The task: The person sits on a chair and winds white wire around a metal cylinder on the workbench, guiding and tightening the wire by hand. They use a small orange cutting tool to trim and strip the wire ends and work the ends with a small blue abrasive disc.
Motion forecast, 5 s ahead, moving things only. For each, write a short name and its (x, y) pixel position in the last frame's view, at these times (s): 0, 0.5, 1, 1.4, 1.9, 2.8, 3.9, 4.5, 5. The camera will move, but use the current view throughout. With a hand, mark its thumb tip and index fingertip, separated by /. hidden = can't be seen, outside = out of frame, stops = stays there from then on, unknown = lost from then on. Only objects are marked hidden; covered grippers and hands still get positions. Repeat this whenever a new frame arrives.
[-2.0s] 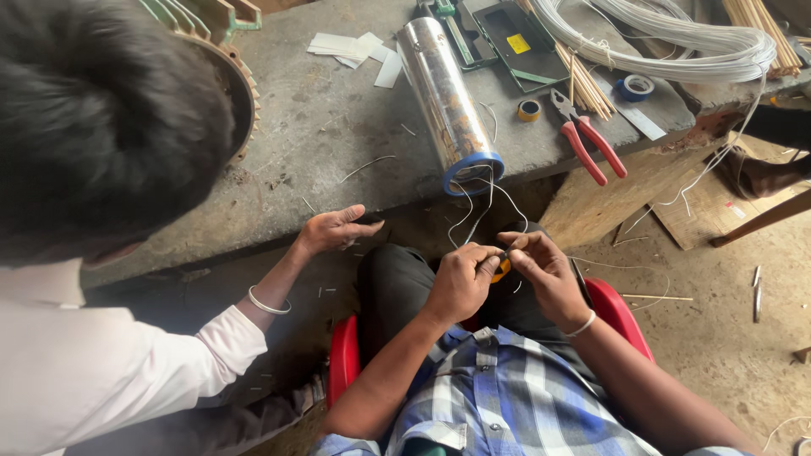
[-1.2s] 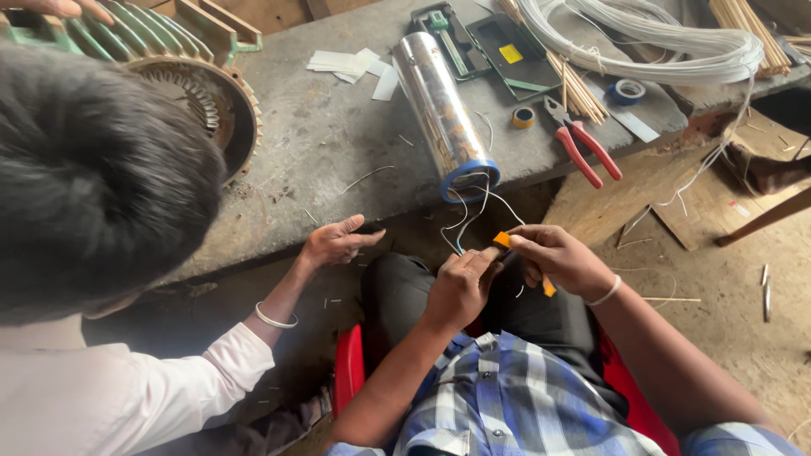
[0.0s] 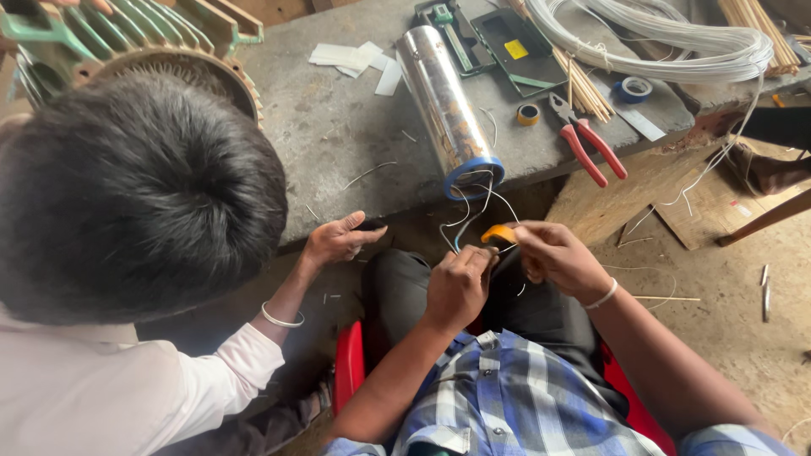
orange-backed tape strip: (502, 233) (505, 260) (498, 267) (497, 273) (518, 252) (503, 286) (508, 291) (518, 239) (493, 254)
right hand: (523, 231)/(504, 236) (528, 240)/(498, 240) (514, 245)/(527, 213) (497, 257)/(492, 263) (508, 242)/(498, 242) (515, 267)/(511, 275) (503, 264)/(498, 268) (541, 219)/(501, 232) (520, 252)/(514, 240)

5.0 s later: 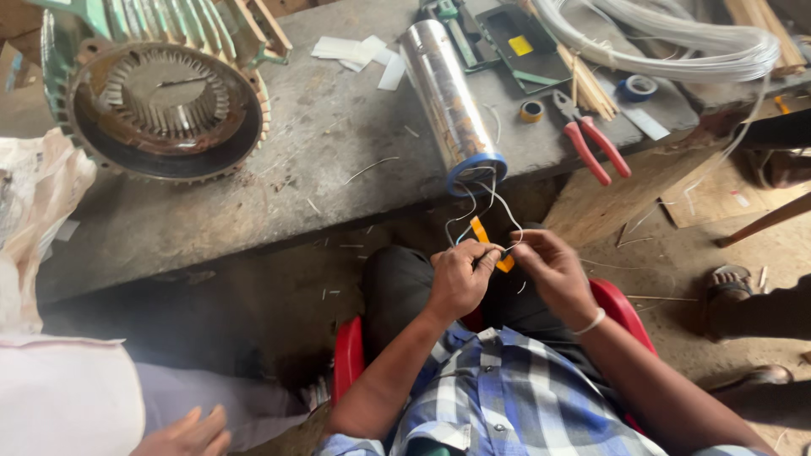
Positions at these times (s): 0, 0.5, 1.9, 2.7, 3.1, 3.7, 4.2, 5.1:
orange-backed tape strip: (494, 251) (525, 273) (550, 113) (538, 103) stops
blue tape roll: (637, 89) (637, 89) hidden (627, 90) (637, 158) (525, 265) (502, 248) (512, 261)
white lead wires: (482, 236) (480, 233) (480, 230) (480, 233) (483, 231) (494, 227) (493, 221) (489, 227)
left hand: (497, 253)/(500, 252) (496, 248)/(493, 254) (504, 255)/(500, 254) (461, 269)/(483, 250) (475, 254)/(476, 248) (497, 256)/(496, 243) (494, 255)/(488, 223) (493, 260)/(507, 247)
right hand: (521, 249)/(515, 238) (505, 260)/(507, 252) (620, 45)/(620, 25) (604, 85)/(625, 68) (667, 133)/(645, 135) (527, 276)/(519, 259) (510, 256)/(496, 233) (518, 266)/(504, 243)

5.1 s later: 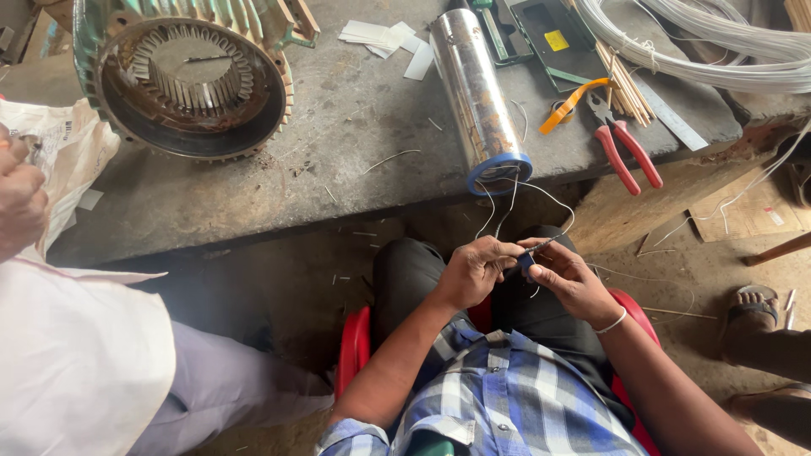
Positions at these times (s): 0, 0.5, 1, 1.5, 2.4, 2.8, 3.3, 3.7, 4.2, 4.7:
blue tape roll: (527, 265) (533, 273) (517, 246) (529, 264) (526, 267) (519, 242) (518, 254) (527, 261) (519, 261) (522, 245)
left hand: (508, 262)/(523, 250) (505, 265)/(524, 250) (519, 265)/(519, 262) (518, 264)/(514, 259) (516, 258)/(513, 254) (518, 263)/(516, 255) (512, 262)/(512, 253) (512, 260)/(509, 260) (511, 262)/(508, 261) (515, 267)/(515, 264)
right hand: (533, 270)/(520, 245) (542, 273)/(528, 258) (537, 275)/(536, 247) (522, 279)/(518, 249) (521, 283)/(515, 252) (522, 250)/(527, 238) (524, 270)/(529, 244) (514, 276)/(517, 251) (509, 273)/(506, 245) (512, 238)/(542, 251)

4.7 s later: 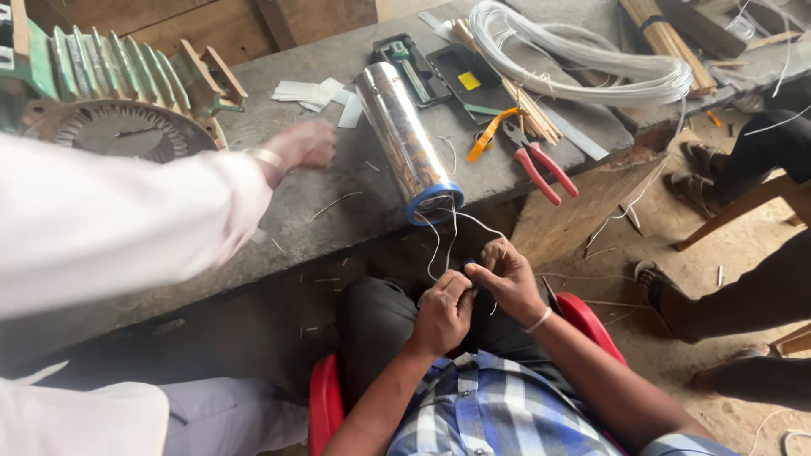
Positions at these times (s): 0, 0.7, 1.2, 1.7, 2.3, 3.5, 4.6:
blue tape roll: (473, 266) (473, 284) (479, 279) (467, 261) (479, 287) (485, 286) (487, 285)
right hand: (462, 261)/(491, 269) (490, 310)/(473, 271) (469, 294)/(466, 269) (470, 266)/(473, 252) (492, 308)/(474, 270) (488, 302)/(480, 277) (490, 300)/(478, 274)

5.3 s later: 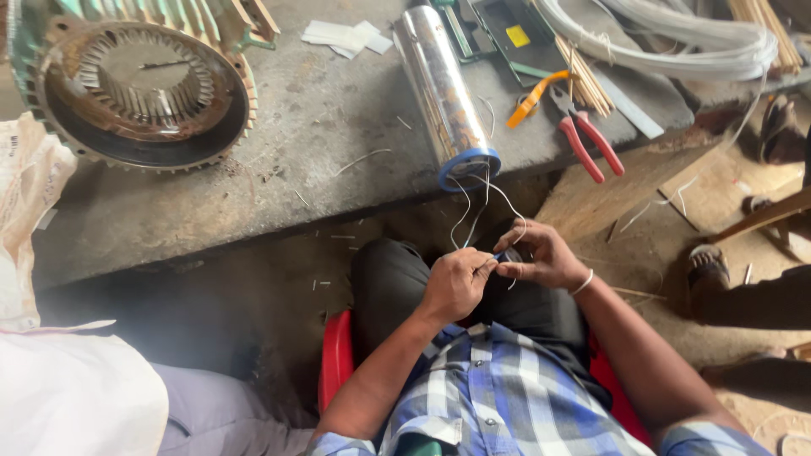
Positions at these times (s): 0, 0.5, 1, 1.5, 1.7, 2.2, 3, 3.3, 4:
right hand: (500, 274)/(498, 252) (501, 275)/(494, 247) (509, 268)/(499, 235) (502, 282)/(500, 257) (519, 284)/(500, 246) (511, 276)/(508, 252) (504, 280)/(500, 254) (505, 257)/(497, 233) (516, 281)/(497, 249)

